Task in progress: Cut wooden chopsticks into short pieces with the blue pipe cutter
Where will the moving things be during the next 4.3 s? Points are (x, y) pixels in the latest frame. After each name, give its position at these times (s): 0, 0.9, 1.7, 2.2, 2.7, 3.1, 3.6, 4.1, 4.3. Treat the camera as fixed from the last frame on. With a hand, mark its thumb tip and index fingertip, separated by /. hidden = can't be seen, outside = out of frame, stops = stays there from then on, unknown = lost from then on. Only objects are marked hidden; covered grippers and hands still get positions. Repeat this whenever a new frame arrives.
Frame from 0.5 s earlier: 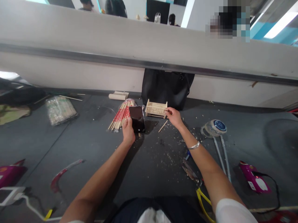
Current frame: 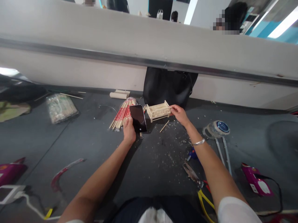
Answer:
black fabric bag: (169, 87) (169, 87) (169, 87) (169, 87) (169, 87) (169, 87) (170, 88) (187, 91) (197, 94)
right hand: (168, 109)/(167, 109) (165, 109)/(168, 104) (168, 103)/(163, 100) (167, 100)/(165, 98) (179, 81)/(180, 74) (179, 82)/(183, 79) (184, 79)/(186, 79) (206, 84)/(207, 85) (221, 87)/(221, 89)

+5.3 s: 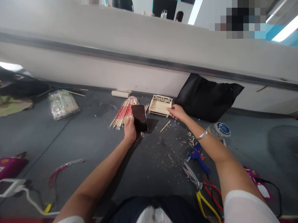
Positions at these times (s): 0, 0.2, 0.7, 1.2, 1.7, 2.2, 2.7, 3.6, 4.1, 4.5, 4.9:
rolled cream cloth: (121, 94) (121, 94) (120, 93) (138, 84) (158, 119) (159, 114) (159, 113) (159, 109) (159, 107) stops
right hand: (164, 109)/(169, 111) (166, 103)/(171, 103) (126, 97)/(122, 97) (142, 81)/(143, 79) (165, 117)/(163, 117) (167, 113)/(162, 113) (166, 111)/(163, 109) (163, 111)/(162, 103) (163, 108)/(161, 103) (159, 106)/(155, 97) (160, 106)/(157, 99)

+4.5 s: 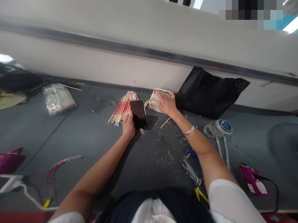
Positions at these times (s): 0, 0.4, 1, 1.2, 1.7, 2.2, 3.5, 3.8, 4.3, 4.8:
black smartphone: (139, 114) (138, 114) (138, 114) (139, 114) (139, 114) (139, 114) (154, 110) (159, 109) (150, 105) (149, 105)
rolled cream cloth: (159, 103) (159, 102) (159, 105) (159, 105) (161, 104) (162, 104) (165, 105) (167, 106) (164, 105) (163, 106)
left hand: (132, 111)/(135, 113) (132, 111)/(135, 113) (133, 110)/(135, 115) (132, 110)/(136, 114) (133, 110)/(135, 116) (132, 110)/(134, 116) (148, 104)/(149, 111) (153, 103)/(152, 112) (144, 101)/(144, 109) (144, 101)/(144, 109)
right hand: (159, 102)/(155, 93) (160, 102)/(157, 95) (160, 104)/(156, 97) (158, 106)/(155, 97) (159, 109)/(158, 110) (161, 114)/(157, 113) (164, 105)/(160, 97) (170, 105)/(165, 98) (171, 108)/(171, 110) (164, 101)/(163, 96)

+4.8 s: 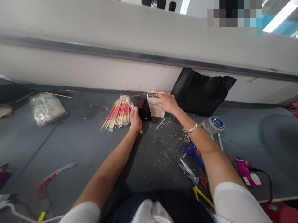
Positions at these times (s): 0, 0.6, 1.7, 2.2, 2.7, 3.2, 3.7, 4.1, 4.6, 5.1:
right hand: (157, 103)/(156, 98) (159, 105)/(155, 100) (160, 103)/(153, 97) (161, 104)/(152, 98) (159, 105)/(153, 98) (160, 108)/(158, 107) (159, 111)/(157, 111) (163, 110)/(161, 111) (162, 113)/(163, 112) (165, 114)/(165, 116)

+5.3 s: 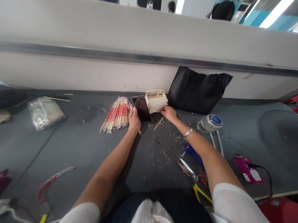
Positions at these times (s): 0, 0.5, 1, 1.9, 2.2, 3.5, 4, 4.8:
black smartphone: (142, 108) (142, 109) (142, 108) (153, 105) stops
rolled cream cloth: (157, 104) (160, 109) (159, 108) (159, 108) (159, 109) (159, 111) (159, 111) (153, 110)
left hand: (135, 106)/(137, 109) (135, 106)/(137, 110) (135, 105)/(138, 111) (147, 102)/(148, 108) (145, 101)/(147, 108) (146, 103)/(147, 102) (146, 108)/(147, 101) (145, 106)/(147, 99)
right hand: (161, 112)/(161, 113) (171, 117)/(171, 118) (165, 99)/(164, 105) (162, 112)/(160, 112) (160, 117)/(157, 116) (158, 122)/(156, 121) stops

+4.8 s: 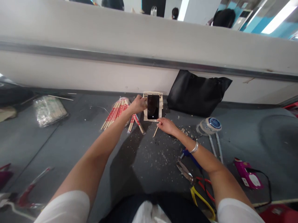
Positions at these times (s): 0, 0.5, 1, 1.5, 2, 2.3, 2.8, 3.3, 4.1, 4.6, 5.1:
right hand: (159, 124)/(156, 122) (158, 124)/(156, 125) (162, 114)/(159, 114) (160, 107)/(159, 103) stops

